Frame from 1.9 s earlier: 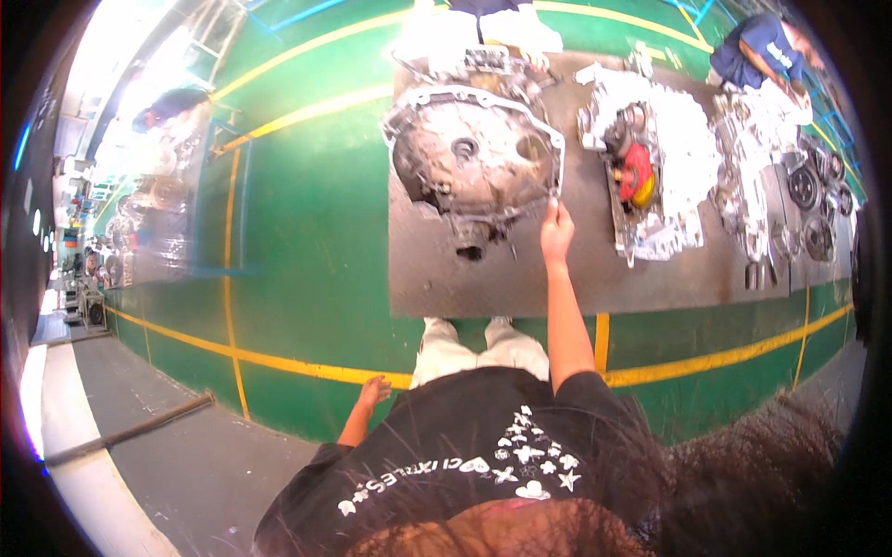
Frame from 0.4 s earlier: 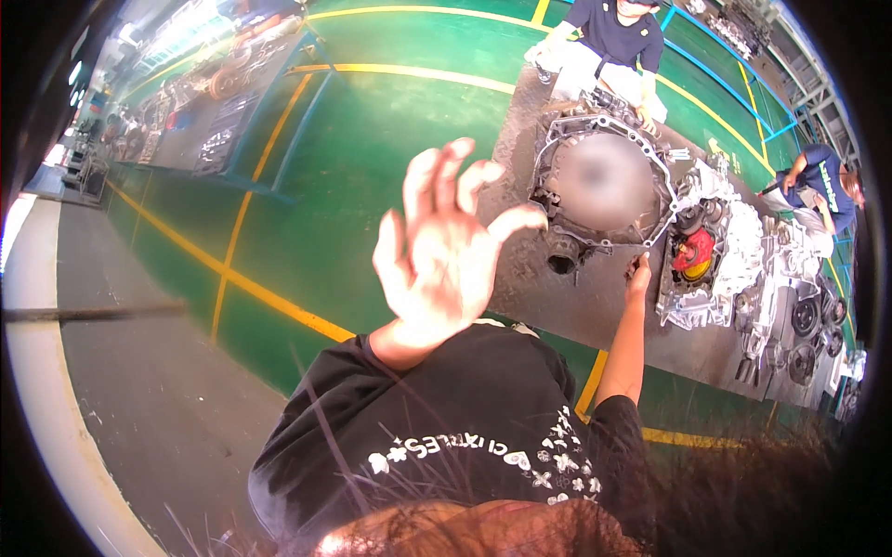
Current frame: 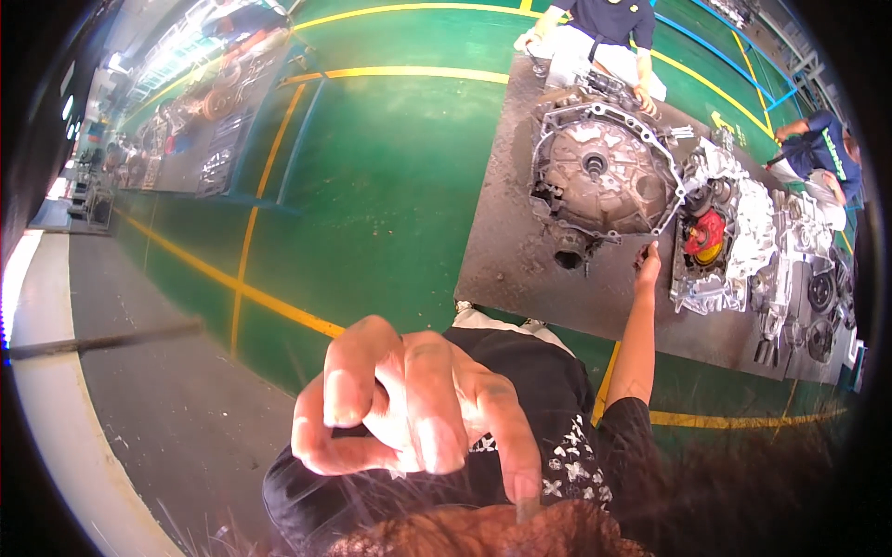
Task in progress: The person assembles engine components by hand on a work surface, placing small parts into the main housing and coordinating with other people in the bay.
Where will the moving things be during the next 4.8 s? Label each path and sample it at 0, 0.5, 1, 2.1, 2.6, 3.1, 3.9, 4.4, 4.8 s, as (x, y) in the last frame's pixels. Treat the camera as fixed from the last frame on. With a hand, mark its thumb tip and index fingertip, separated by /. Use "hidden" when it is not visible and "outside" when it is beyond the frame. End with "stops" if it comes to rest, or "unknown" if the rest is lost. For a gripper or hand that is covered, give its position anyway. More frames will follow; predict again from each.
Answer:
left hand: (302, 450)/(273, 427) (484, 510)/(525, 515) (553, 550)/outside outside (432, 384)/(480, 326) (424, 222)/(432, 196) (345, 328)/(350, 325) (399, 248)/(418, 223) (493, 239)/(477, 211)

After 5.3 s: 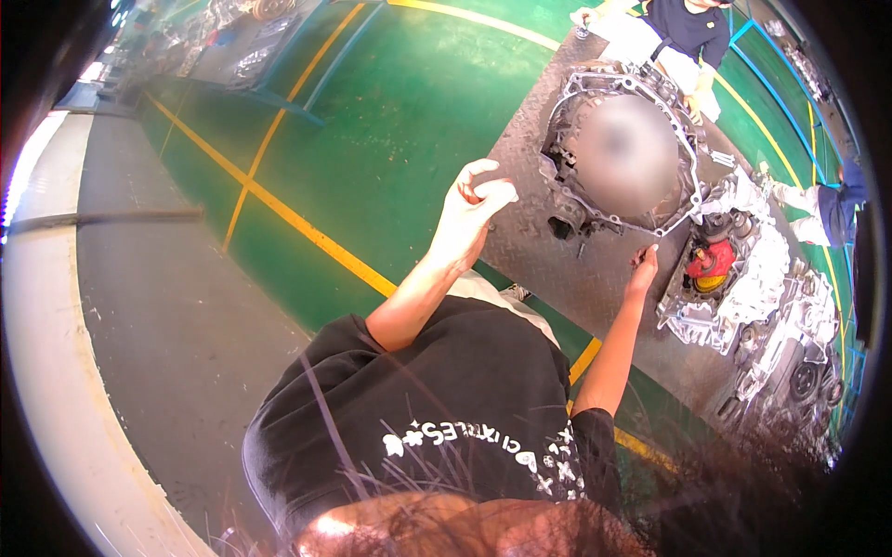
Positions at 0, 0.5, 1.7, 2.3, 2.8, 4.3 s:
small steel bolt: (654, 246) (653, 248) hidden hidden hidden (546, 90)
left hand: (505, 193)/(495, 167) (501, 207)/(485, 173) (468, 208)/(448, 201) (377, 184)/(389, 186) (205, 322)/(204, 302) (379, 72)/(381, 79)
right hand: (656, 244)/(642, 254) (656, 245)/(642, 253) (514, 410)/(497, 414) (519, 363)/(503, 360) (473, 371)/(459, 366) (539, 89)/(531, 87)

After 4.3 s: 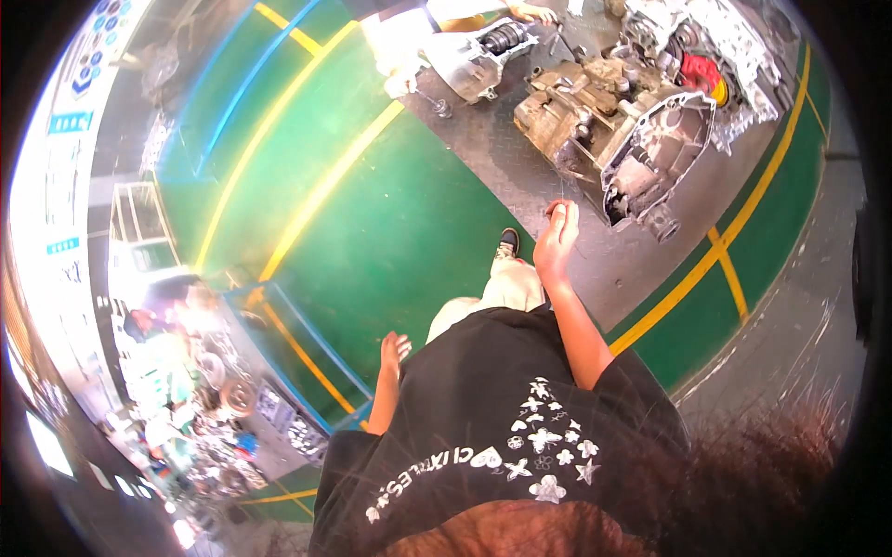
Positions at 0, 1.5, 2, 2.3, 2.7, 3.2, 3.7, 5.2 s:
small steel bolt: (563, 199) (583, 197) (589, 191) (587, 189) (576, 182) (578, 193) (585, 198) (585, 194)
left hand: (389, 335)/(394, 333) (362, 205)/(365, 209) (367, 191)/(372, 194) (360, 208)/(364, 212) stops
right hand: (561, 207)/(549, 212) (582, 201)/(569, 198) (590, 194)/(575, 192) (581, 193)/(581, 192) (567, 180)/(571, 185) (572, 194)/(569, 195) (578, 203)/(569, 202) (581, 201)/(580, 201)

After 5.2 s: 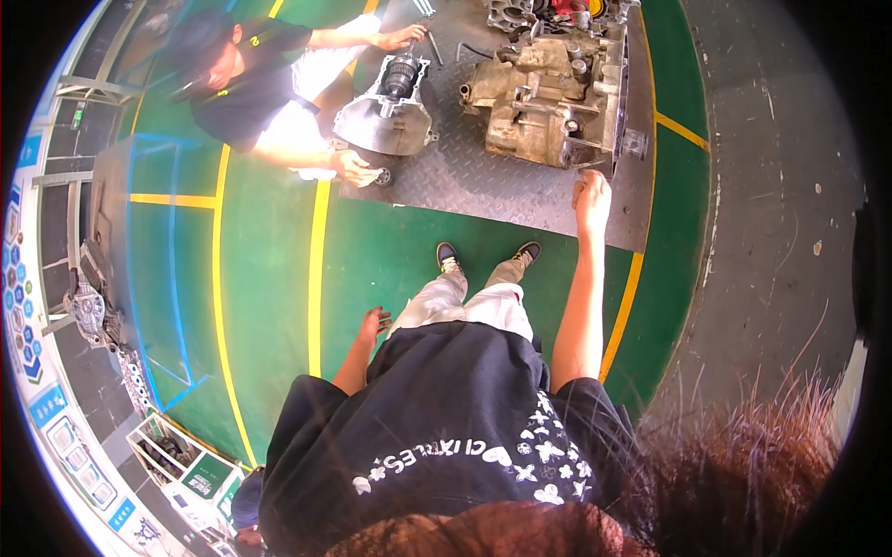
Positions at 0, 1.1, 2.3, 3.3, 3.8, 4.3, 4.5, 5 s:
small steel bolt: (583, 170) hidden hidden hidden (660, 273) (632, 190) (651, 179) (633, 146)
left hand: (378, 305)/(382, 305) (471, 183)/(472, 170) (544, 79)/(532, 60) (483, 132)/(464, 114) (502, 220)/(483, 199) (580, 81)/(580, 57) (563, 87)/(564, 59) (561, 88)/(559, 84)
right hand: (584, 178)/(582, 178) (641, 248)/(628, 254) (625, 290)/(618, 291) (602, 344)/(597, 351) (640, 247)/(631, 252) (645, 188)/(640, 199) (658, 177)/(650, 179) (642, 145)/(636, 141)

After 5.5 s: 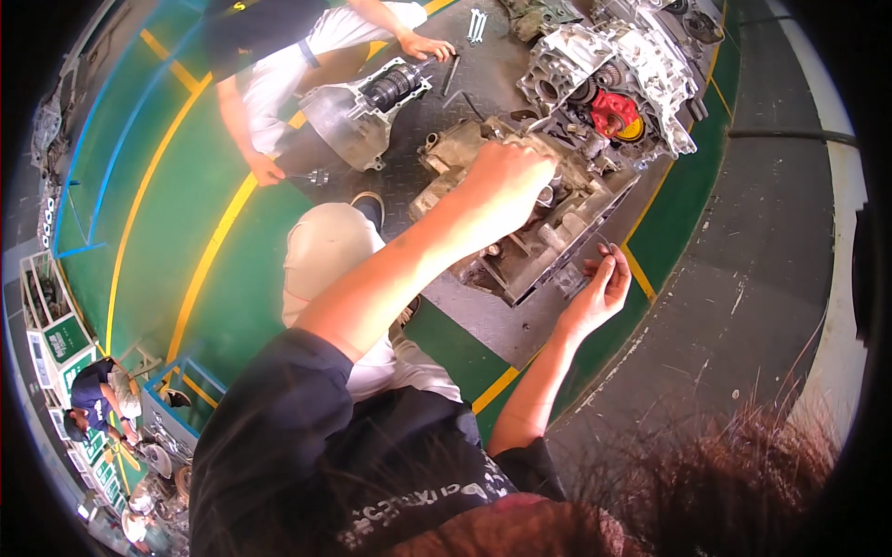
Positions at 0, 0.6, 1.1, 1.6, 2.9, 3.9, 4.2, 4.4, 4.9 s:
left hand: (530, 190)/(532, 179) (524, 202)/(529, 187) (528, 205)/(533, 189) (530, 201)/(534, 186) (556, 181)/(569, 177) (560, 198)/(571, 186) (543, 195)/(554, 179) (531, 195)/(544, 177) (530, 192)/(544, 177)
right hand: (613, 260)/(614, 249) (622, 253)/(624, 242) (609, 252)/(612, 239) (598, 248)/(601, 235) (593, 252)/(601, 238) (590, 251)/(595, 237) stops

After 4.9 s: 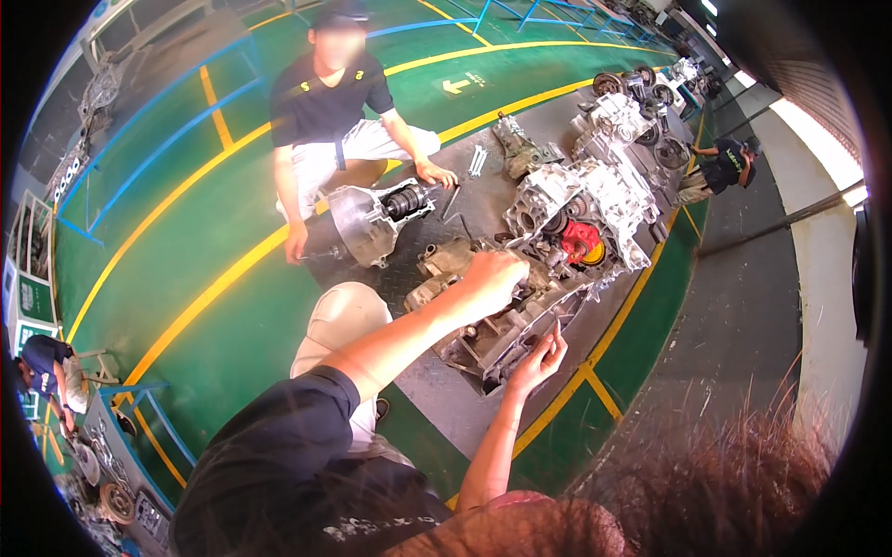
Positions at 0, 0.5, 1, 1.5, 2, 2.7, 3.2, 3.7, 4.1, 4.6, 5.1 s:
left hand: (505, 287)/(517, 276) (567, 329)/(597, 297) (563, 337)/(597, 309) (563, 297)/(591, 261) (275, 174)/(353, 194) (272, 170)/(352, 188) (489, 261)/(466, 250) (484, 251)/(456, 247) (496, 260)/(468, 255) (511, 224)/(498, 191) (487, 269)/(473, 267)
right hand: (551, 338)/(551, 330) (551, 338)/(554, 329) (553, 338)/(555, 330) (554, 336)/(556, 327) (554, 335)/(557, 324) (553, 336)/(557, 324) (550, 338)/(558, 324) (540, 346)/(560, 322) (539, 347)/(566, 321) (528, 346)/(564, 320) (527, 347)/(567, 320)

